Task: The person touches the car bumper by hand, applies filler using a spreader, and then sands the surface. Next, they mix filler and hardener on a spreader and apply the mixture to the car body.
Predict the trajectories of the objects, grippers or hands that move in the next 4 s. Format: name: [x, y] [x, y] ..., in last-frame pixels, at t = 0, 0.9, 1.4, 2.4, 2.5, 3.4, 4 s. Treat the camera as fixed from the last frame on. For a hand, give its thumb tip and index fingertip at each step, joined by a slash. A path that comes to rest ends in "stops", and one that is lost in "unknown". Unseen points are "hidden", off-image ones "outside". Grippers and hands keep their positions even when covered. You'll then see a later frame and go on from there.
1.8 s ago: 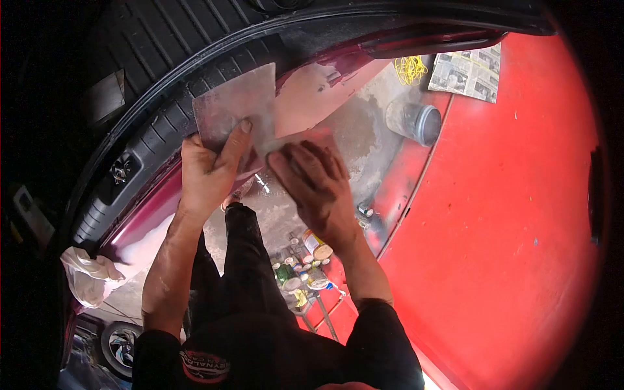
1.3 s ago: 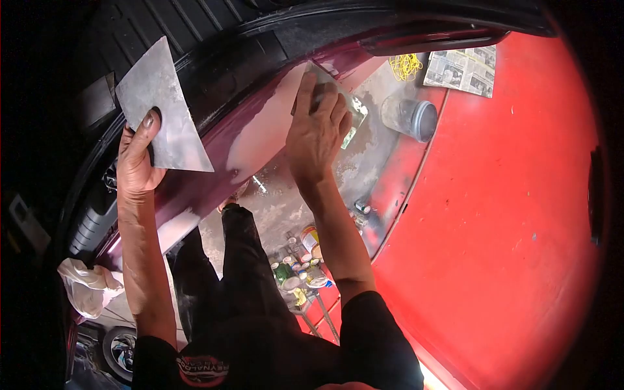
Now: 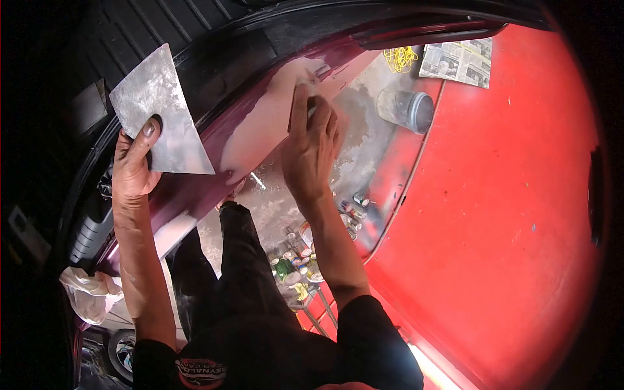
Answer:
shiny metal filler spreader: [162, 116] [164, 118] [164, 114] [245, 213] [247, 210] [149, 137] [120, 151]
darker metal filler spreader: [310, 109] [277, 114] [285, 135] [324, 194] [325, 183] [277, 184] [301, 99]
left hand: [150, 128]/[155, 108] [146, 127]/[156, 108] [145, 122]/[155, 103] [245, 221]/[240, 210] [248, 219]/[243, 206] [144, 149]/[147, 137] [112, 158]/[129, 146]
right hand: [298, 124]/[306, 87] [268, 131]/[272, 87] [274, 149]/[267, 114] [330, 208]/[330, 189] [332, 199]/[331, 179] [283, 202]/[266, 181] [296, 114]/[313, 82]

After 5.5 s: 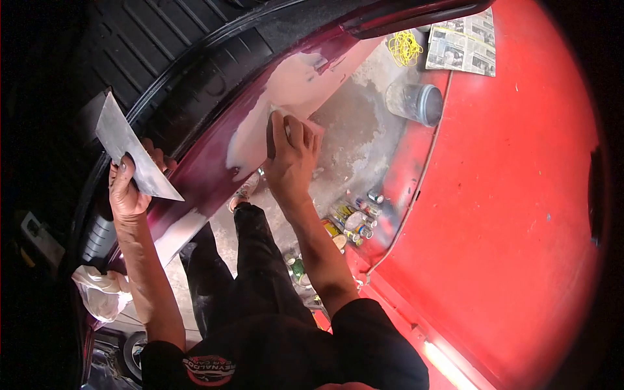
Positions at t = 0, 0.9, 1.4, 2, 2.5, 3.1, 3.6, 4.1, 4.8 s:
shiny metal filler spreader: [132, 150] [130, 149] [132, 149] [161, 157] [238, 208] [241, 239] [226, 247] [219, 247] [221, 248]
darker metal filler spreader: [293, 132] [302, 106] [288, 110] [308, 152] [302, 203] [270, 211] [251, 214] [246, 214] [246, 210]
left hand: [124, 162]/[140, 147] [125, 162]/[140, 145] [125, 162]/[140, 153] [170, 181]/[166, 154] [242, 215]/[238, 201] [243, 248]/[239, 234] [230, 255]/[223, 238] [223, 255]/[217, 240] [223, 256]/[216, 240]
right hand: [278, 147]/[278, 113] [290, 117]/[296, 84] [266, 133]/[273, 92] [318, 176]/[313, 143] [309, 223]/[302, 203] [308, 193]/[309, 170] [306, 88]/[297, 56] [291, 97]/[284, 68] [293, 144]/[286, 122]

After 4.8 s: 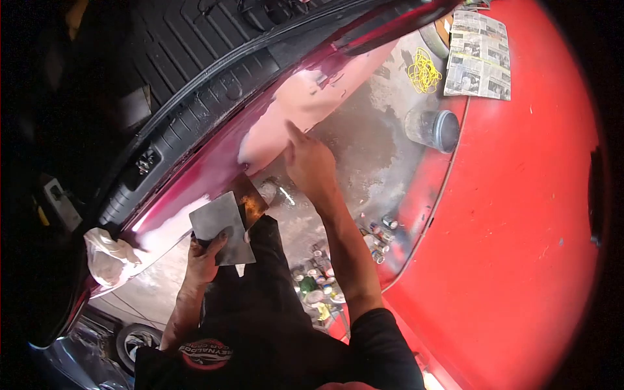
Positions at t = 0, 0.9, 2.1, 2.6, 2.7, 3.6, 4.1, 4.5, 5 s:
shiny metal filler spreader: [222, 230] [345, 293] [353, 276] [335, 265] [353, 293] [245, 150] [203, 44] [233, 75] [241, 85]
darker metal filler spreader: [250, 200] [380, 270] [411, 315] [366, 331] [395, 349] [293, 109] [229, 18] [283, 60] [290, 83]
left hand: [223, 237]/[220, 222] [354, 301]/[345, 286] [350, 284]/[350, 269] [328, 281]/[339, 253] [349, 297]/[361, 272] [254, 172]/[250, 148] [195, 45]/[209, 35] [227, 75]/[243, 65] [244, 88]/[257, 73]
right hand: [293, 144]/[289, 126] [311, 276]/[312, 277] [406, 321]/[422, 317] [366, 338]/[363, 335] [386, 347]/[402, 355] [339, 226]/[342, 206] [313, 180]/[315, 177] [322, 147]/[332, 134] [319, 120]/[324, 99]

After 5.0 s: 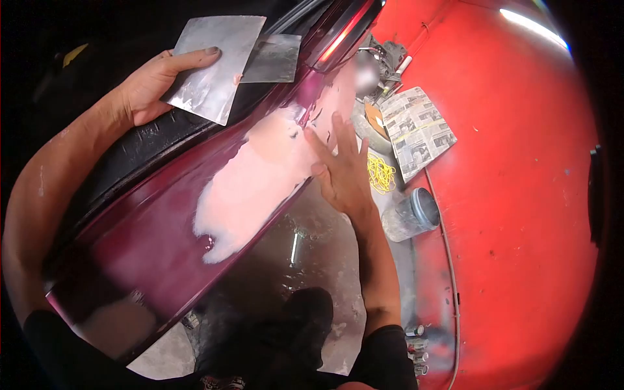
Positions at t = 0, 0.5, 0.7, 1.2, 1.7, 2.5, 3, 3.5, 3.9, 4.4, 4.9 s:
shiny metal filler spreader: [213, 66] [216, 68] [215, 64] [215, 62] [261, 78] [265, 81] [221, 54] [206, 50] [204, 55] [206, 58] [210, 59]
darker metal filler spreader: [273, 58] [274, 63] [273, 62] [271, 63] [331, 81] [333, 134] [396, 162] [352, 115] [342, 103] [347, 107] [337, 107]
left hand: [219, 52]/[231, 61] [221, 56]/[230, 63] [218, 55]/[228, 66] [219, 55]/[224, 64] [268, 72]/[278, 78] [274, 86]/[267, 108] [220, 44]/[224, 50] [208, 40]/[207, 46] [209, 42]/[203, 48] [209, 41]/[206, 48] [216, 42]/[211, 50]
right hand: [310, 165]/[310, 133] [312, 149]/[315, 121] [314, 160]/[318, 132] [319, 151]/[325, 123] [330, 129]/[311, 118] [332, 172]/[317, 133] [389, 172]/[387, 148] [355, 139]/[334, 133] [347, 128]/[326, 123] [356, 127]/[331, 125] [343, 129]/[322, 116]

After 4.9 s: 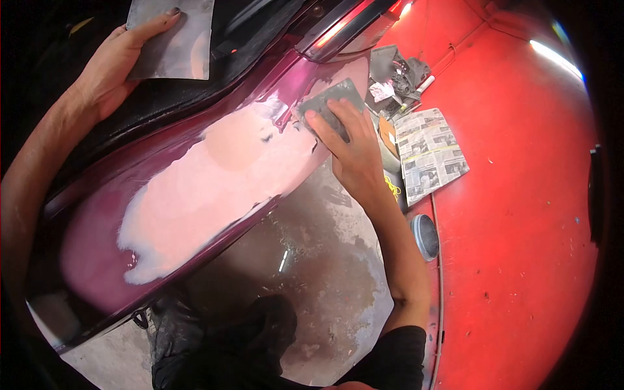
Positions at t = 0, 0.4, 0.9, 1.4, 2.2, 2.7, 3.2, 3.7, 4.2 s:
shiny metal filler spreader: [172, 37] [173, 31] [177, 31] [177, 34] [181, 42] [182, 37] [183, 31] [222, 24] [232, 28]
darker metal filler spreader: [331, 110] [325, 127] [308, 113] [353, 118] [329, 106] [333, 112] [344, 122] [312, 108] [328, 145]
left hand: [175, 16]/[179, 27] [177, 16]/[184, 27] [180, 17]/[191, 33] [182, 18]/[193, 30] [181, 19]/[190, 27] unknown
right hand: [336, 140]/[309, 119] [356, 165]/[336, 133] [319, 152]/[316, 117] [350, 151]/[322, 137] [332, 140]/[302, 131] [340, 146]/[308, 129] [355, 155]/[317, 136] [322, 204]/[327, 117] [314, 195]/[286, 132]

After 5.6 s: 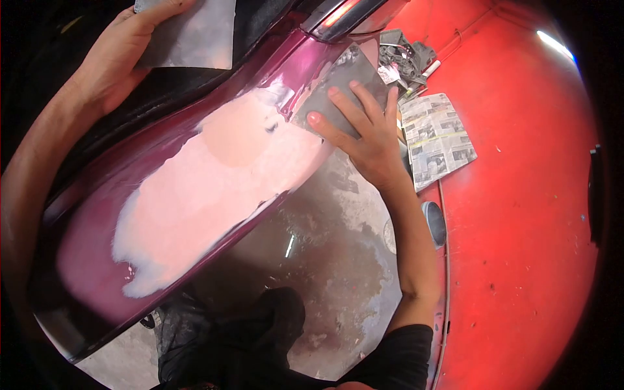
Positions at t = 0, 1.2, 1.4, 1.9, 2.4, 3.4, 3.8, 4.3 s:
shiny metal filler spreader: [190, 31] [192, 24] [192, 25] [191, 30] [203, 15] outside [202, 15] [204, 23]
darker metal filler spreader: [341, 96] [357, 99] [344, 99] [340, 101] [412, 95] [376, 145] [349, 102] [340, 89]
left hand: outside/[191, 7] [194, 1]/[204, 13] [196, 1]/[204, 13] [193, 4]/[194, 17] [211, 1]/[225, 21] outside outside/[221, 10] [210, 0]/[222, 10]
right hand: [341, 132]/[313, 118] [349, 140]/[325, 120] [337, 137]/[315, 117] [342, 139]/[313, 123] [413, 143]/[420, 90] [360, 188]/[334, 151] [339, 144]/[317, 125] [331, 134]/[310, 119]

